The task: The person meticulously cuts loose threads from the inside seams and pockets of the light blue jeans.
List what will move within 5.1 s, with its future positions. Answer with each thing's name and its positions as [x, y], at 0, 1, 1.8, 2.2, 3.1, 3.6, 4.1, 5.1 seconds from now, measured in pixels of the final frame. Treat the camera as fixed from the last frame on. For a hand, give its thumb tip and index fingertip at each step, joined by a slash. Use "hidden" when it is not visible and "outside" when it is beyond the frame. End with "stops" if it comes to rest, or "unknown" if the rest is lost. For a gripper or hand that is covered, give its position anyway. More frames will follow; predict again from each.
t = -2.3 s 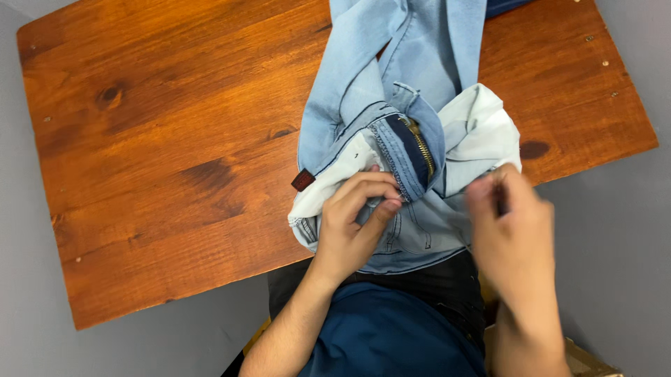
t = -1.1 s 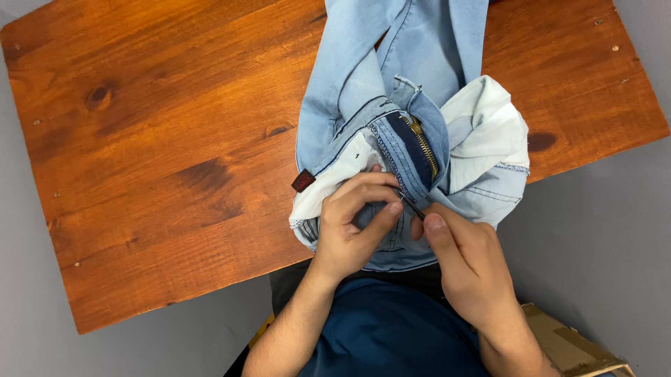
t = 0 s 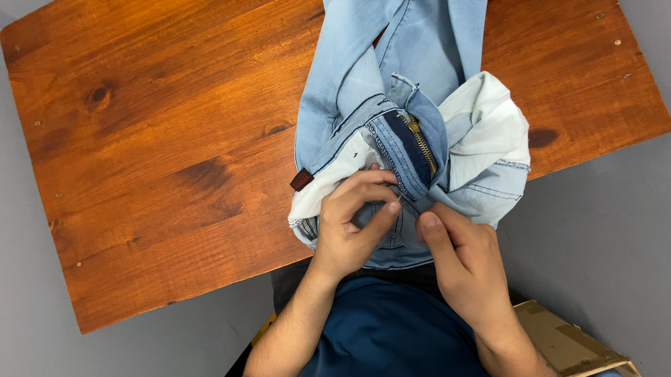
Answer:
blue-handled thread snips: [419, 213] [635, 252] [461, 193] [462, 189] [458, 188] [452, 203] [448, 226] [435, 215]
left hand: [397, 206]/[397, 207] [488, 348]/[541, 359] [380, 181]/[384, 186] [370, 169]/[377, 190] [384, 197]/[374, 195] [390, 201]/[390, 197] [390, 205]/[388, 204] [388, 202]/[384, 204]
right hand: [430, 219]/[432, 257] [664, 254]/[590, 255] [420, 185]/[412, 186] [423, 176]/[413, 180] [408, 183]/[401, 183] [463, 209]/[440, 227] [428, 209]/[446, 249] [413, 202]/[427, 233]

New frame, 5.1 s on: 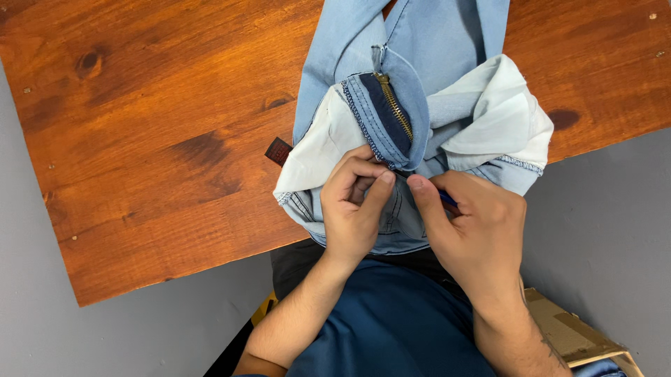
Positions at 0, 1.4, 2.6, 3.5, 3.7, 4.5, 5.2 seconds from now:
light blue jeans: [407, 120] [404, 103] [411, 105] [419, 95] [420, 89] [421, 103] [418, 110]
blue-handled thread snips: [440, 195] [443, 150] [460, 186] [511, 106] [509, 107] [504, 146] [470, 170]
left hand: [391, 180]/[387, 182] [375, 172]/[369, 145] [377, 130]/[365, 140] [426, 149]/[421, 112] [431, 143]/[420, 119] [406, 142]/[406, 139] [399, 152]/[400, 145]
right hand: [417, 180]/[431, 213] [412, 150]/[413, 154] [414, 162]/[412, 165] [472, 115]/[486, 142] [469, 117]/[491, 154] [458, 140]/[448, 145] [488, 176]/[461, 215]

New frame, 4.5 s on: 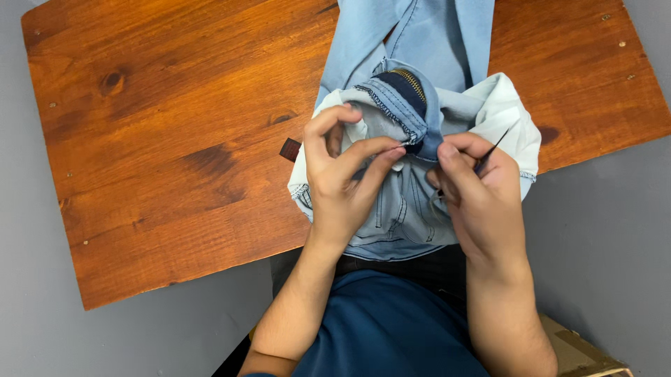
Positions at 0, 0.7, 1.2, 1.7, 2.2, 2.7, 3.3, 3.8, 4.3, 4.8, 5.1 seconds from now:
light blue jeans: [414, 120] [412, 126] [411, 127] [411, 129] [411, 129] [409, 127] [411, 104] [414, 109] [430, 98] [420, 76] [406, 91]
blue-handled thread snips: [486, 157] [455, 177] [431, 175] [419, 169] [441, 187] [461, 203] [430, 146] [452, 151] [452, 171] [488, 113] [471, 134]
left hand: [397, 152]/[397, 149] [391, 160]/[391, 155] [388, 165]/[388, 163] [394, 169]/[393, 167] [544, 330]/[586, 353] [415, 165]/[396, 154] [372, 96]/[394, 67] [386, 119]/[407, 90] [384, 47]/[376, 47] [354, 31]/outside [352, 127]/[359, 122]
right hand: [445, 152]/[437, 156] [470, 182]/[449, 220] [453, 179]/[421, 204] [434, 175]/[456, 223] [631, 250]/[594, 247] [486, 202]/[469, 251] [399, 150]/[430, 158] [445, 164]/[435, 141] [460, 150]/[455, 142] [489, 112]/[471, 80] [452, 114]/[445, 112]

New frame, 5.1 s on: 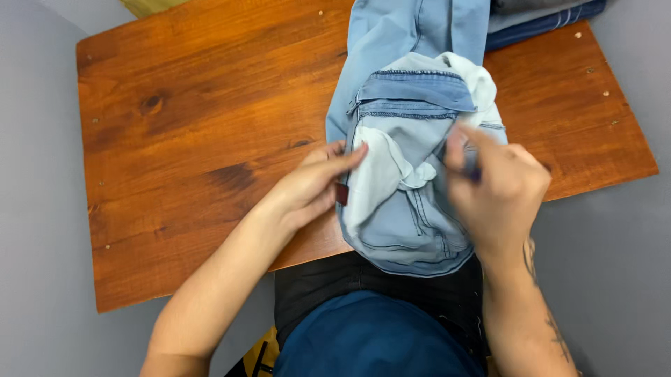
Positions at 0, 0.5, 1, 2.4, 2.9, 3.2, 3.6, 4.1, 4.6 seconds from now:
light blue jeans: [414, 126] [419, 137] [401, 143] [373, 178] [367, 139] [369, 140] stops
blue-handled thread snips: [472, 165] [448, 177] [409, 198] [315, 89] [310, 213] [298, 212] stops
left hand: [366, 154]/[371, 150] [364, 216]/[367, 164] [300, 181]/[321, 143] [294, 199]/[285, 207] [277, 215]/[279, 213] [283, 216]/[280, 218] [285, 217]/[282, 220] stops
right hand: [455, 148]/[449, 146] [408, 174]/[405, 185] [395, 191]/[386, 185] [296, 105]/[307, 97] [318, 217]/[342, 241] [305, 202]/[330, 242] stops

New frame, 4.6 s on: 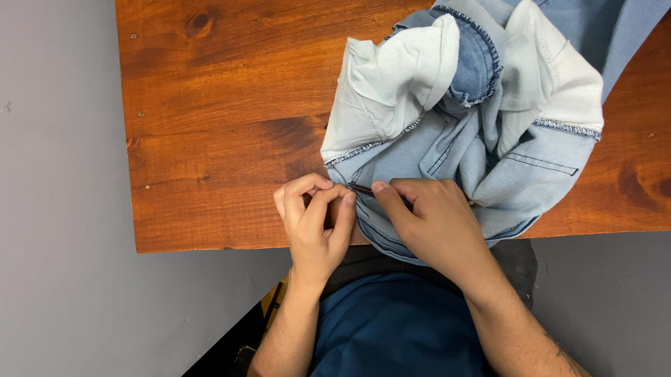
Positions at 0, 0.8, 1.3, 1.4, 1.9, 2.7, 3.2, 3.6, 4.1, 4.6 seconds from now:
light blue jeans: [472, 120] [471, 115] [471, 115] [471, 115] [464, 115] [458, 117] [464, 121] [454, 126] [452, 127] [467, 129]
blue-handled thread snips: [367, 191] [381, 195] [606, 266] [651, 280] [506, 232] [557, 234] [574, 251] [538, 226] [575, 235] [591, 243]
left hand: [351, 195]/[349, 199] [368, 229]/[363, 235] [548, 354]/[614, 365] [536, 358]/[569, 351] [407, 248]/[433, 277] [378, 235]/[405, 195] [404, 273]/[417, 212] [371, 226]/[405, 190] [342, 213]/[359, 174] [438, 282]/[422, 321]
right hand: [380, 185]/[398, 232] [399, 188]/[419, 241] outside [600, 280]/[616, 269] [472, 233]/[520, 267] [520, 231]/[523, 257] [531, 242]/[527, 278] [514, 221]/[506, 255] [538, 228]/[528, 276] [528, 232]/[527, 238]

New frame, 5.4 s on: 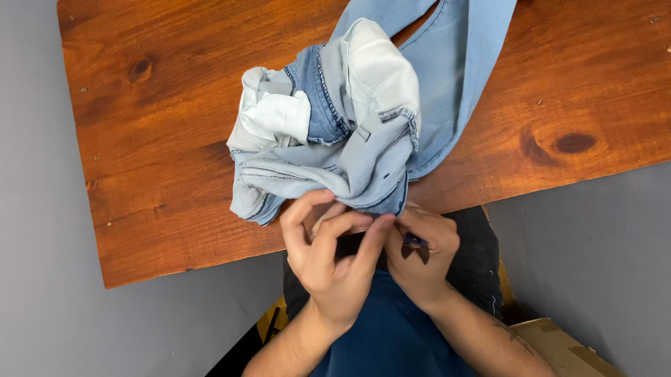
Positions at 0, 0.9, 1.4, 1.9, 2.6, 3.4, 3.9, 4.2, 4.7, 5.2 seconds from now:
light blue jeans: [351, 120] [350, 124] [356, 129] [369, 131] stops
blue-handled thread snips: [415, 246] [411, 252] [466, 231] [466, 216] [464, 217] [469, 219] [471, 220] [474, 216] [477, 216] [636, 246]
left hand: [386, 216]/[364, 219] [337, 231]/[343, 238] [389, 219]/[396, 209] [414, 211]/[421, 181] [408, 212]/[427, 191] [411, 204]/[409, 163] [406, 194]/[435, 173] [405, 196]/[429, 172] [413, 210]/[409, 166] [382, 218]/[371, 176]
right hand: [386, 215]/[386, 235] [376, 228]/[373, 233] [476, 245]/[455, 251] [459, 233]/[470, 211] [453, 223]/[463, 213] [557, 261]/[539, 247] [457, 228]/[476, 208] [459, 227]/[482, 208] [465, 230]/[489, 217] outside

